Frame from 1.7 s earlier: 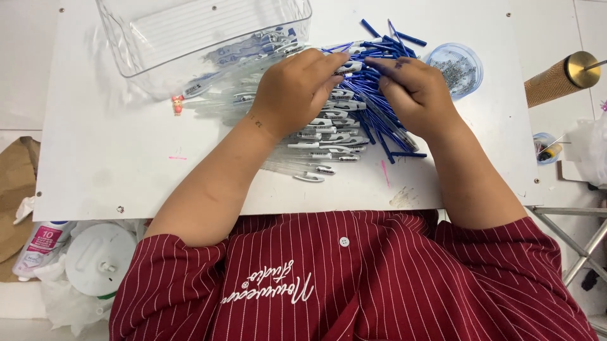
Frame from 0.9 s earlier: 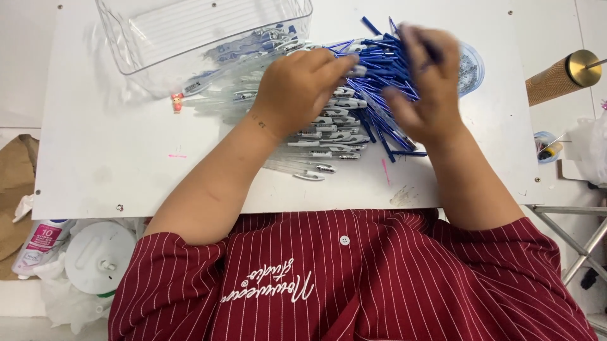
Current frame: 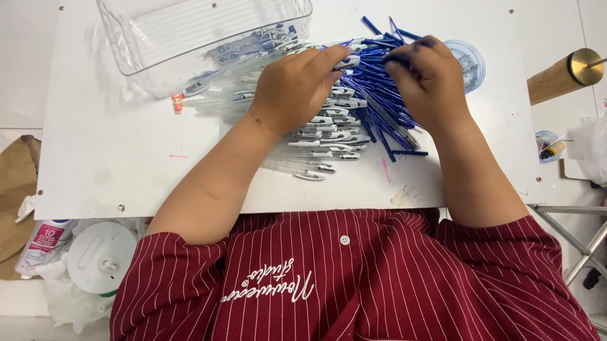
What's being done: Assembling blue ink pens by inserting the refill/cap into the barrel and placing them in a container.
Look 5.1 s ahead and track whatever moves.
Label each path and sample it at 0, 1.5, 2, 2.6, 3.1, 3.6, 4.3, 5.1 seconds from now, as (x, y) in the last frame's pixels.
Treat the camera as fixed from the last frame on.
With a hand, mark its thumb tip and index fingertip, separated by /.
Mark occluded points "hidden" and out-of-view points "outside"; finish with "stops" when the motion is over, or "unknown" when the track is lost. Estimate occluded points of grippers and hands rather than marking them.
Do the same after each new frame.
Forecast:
clear pen with white clip: (343, 63) (349, 86) (345, 74) (349, 83) (360, 92) (349, 76) (356, 85) (353, 73)
left hand: (337, 72)/(348, 46) (342, 92)/(358, 79) (337, 80)/(347, 60) (347, 89)/(350, 74) (347, 94)/(361, 81) (341, 83)/(348, 63) (347, 90)/(357, 73) (351, 87)/(357, 50)
right hand: (390, 66)/(388, 59) (375, 83)/(370, 71) (390, 73)/(392, 65) (382, 84)/(383, 79) (386, 75)/(384, 112) (378, 81)/(377, 75) (380, 77)/(375, 98) (392, 67)/(386, 76)

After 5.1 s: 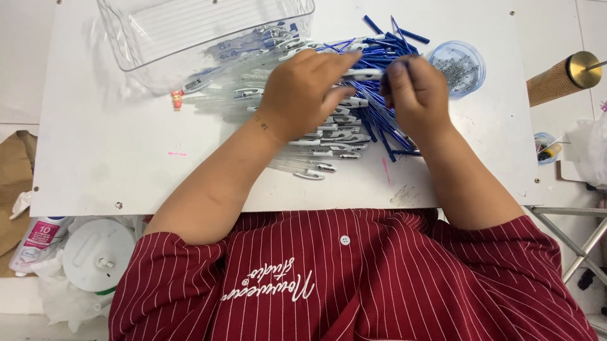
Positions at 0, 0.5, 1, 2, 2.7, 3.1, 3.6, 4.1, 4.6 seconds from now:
clear pen with white clip: (355, 74) (353, 61) (350, 68) (177, 9) stops
clear pen with white clip: hidden hidden hidden hidden (327, 75) (328, 66) (328, 59) stops
small round blue tub of springs: (455, 69) (455, 69) (455, 69) (455, 69) (441, 72) stops
left hand: (352, 87)/(359, 50) (340, 68)/(343, 55) (340, 73)/(343, 63) (326, 83)/(322, 68) (324, 73)/(317, 65) (323, 68)/(316, 62) (322, 63)/(315, 57) stops
right hand: (393, 68)/(387, 76) (400, 69)/(399, 60) (399, 72)/(398, 73) (434, 39)/(434, 37) (452, 68)/(457, 57) (450, 65)/(454, 50) (448, 69)/(458, 46) (464, 60)/(468, 54) (462, 65)/(460, 53)

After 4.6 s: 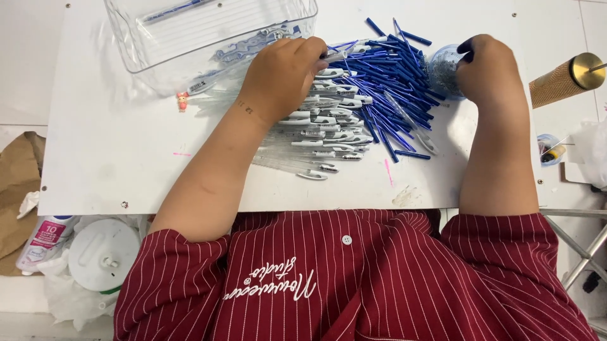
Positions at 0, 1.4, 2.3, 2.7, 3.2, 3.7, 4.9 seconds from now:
clear pen with white clip: (331, 58) (333, 62) (333, 67) (334, 68) (335, 66) (351, 78) (337, 57)
small round blue tub of springs: (447, 71) (450, 72) (446, 71) (445, 72) (448, 73) (468, 68) (468, 68)
left hand: (324, 59)/(320, 53) (326, 66)/(321, 59) (326, 69)/(323, 61) (326, 71)/(323, 60) (328, 71)/(325, 60) (346, 81)/(352, 67) (335, 64)/(335, 48)
right hand: (466, 63)/(464, 50) (472, 54)/(475, 56) (460, 76)/(458, 52) (453, 71)/(458, 58) (460, 62)/(459, 53) (380, 79)/(377, 77) (372, 95)/(371, 87)

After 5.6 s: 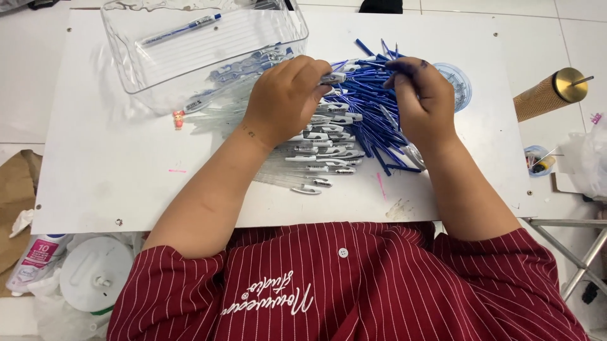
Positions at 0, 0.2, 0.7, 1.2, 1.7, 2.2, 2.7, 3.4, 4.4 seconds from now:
clear pen with white clip: (329, 79) (329, 79) (333, 84) (335, 85) (340, 80) (315, 59) (328, 76) (337, 93) (353, 109)
thin blue ink refill: (391, 81) (386, 81) (402, 94) (419, 89) hidden hidden hidden hidden hidden
left hand: (326, 85)/(328, 68) (327, 84)/(329, 69) (330, 89)/(333, 74) (331, 90)/(334, 75) (334, 87)/(334, 71) (318, 65)/(311, 49) (324, 81)/(328, 67) (336, 94)/(352, 81) (345, 112)/(354, 97)
right hand: (401, 78)/(389, 66) (396, 88)/(389, 65) (377, 99)/(373, 87) (391, 94)/(387, 81) (373, 105)/(368, 62) (379, 97)/(388, 88) (379, 94)/(378, 82) (373, 94)/(365, 86) (366, 99)/(364, 87)

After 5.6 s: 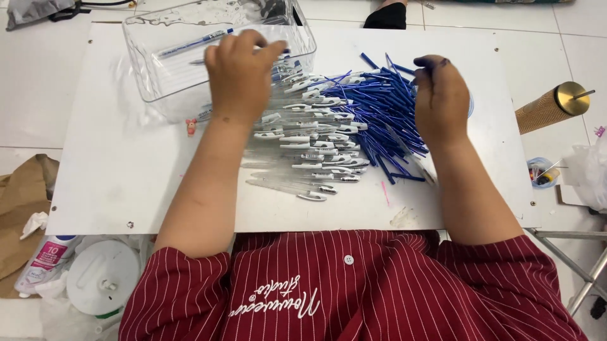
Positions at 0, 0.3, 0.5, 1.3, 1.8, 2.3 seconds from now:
clear pen with white clip: (237, 59) (250, 67) stops
small round blue tub of springs: (469, 102) (444, 100) (431, 99) (437, 94) (433, 97) (432, 96)
left hand: (265, 53)/(282, 43) (284, 63)/(295, 53) (323, 112)/(321, 100) (328, 118)/(323, 106) (322, 115)/(320, 106) (329, 113)/(326, 104)
right hand: (422, 71)/(417, 62) (420, 68)/(419, 66) (437, 69)/(441, 68) (432, 91)/(441, 77) (438, 90)/(440, 83) (431, 92)/(437, 86)

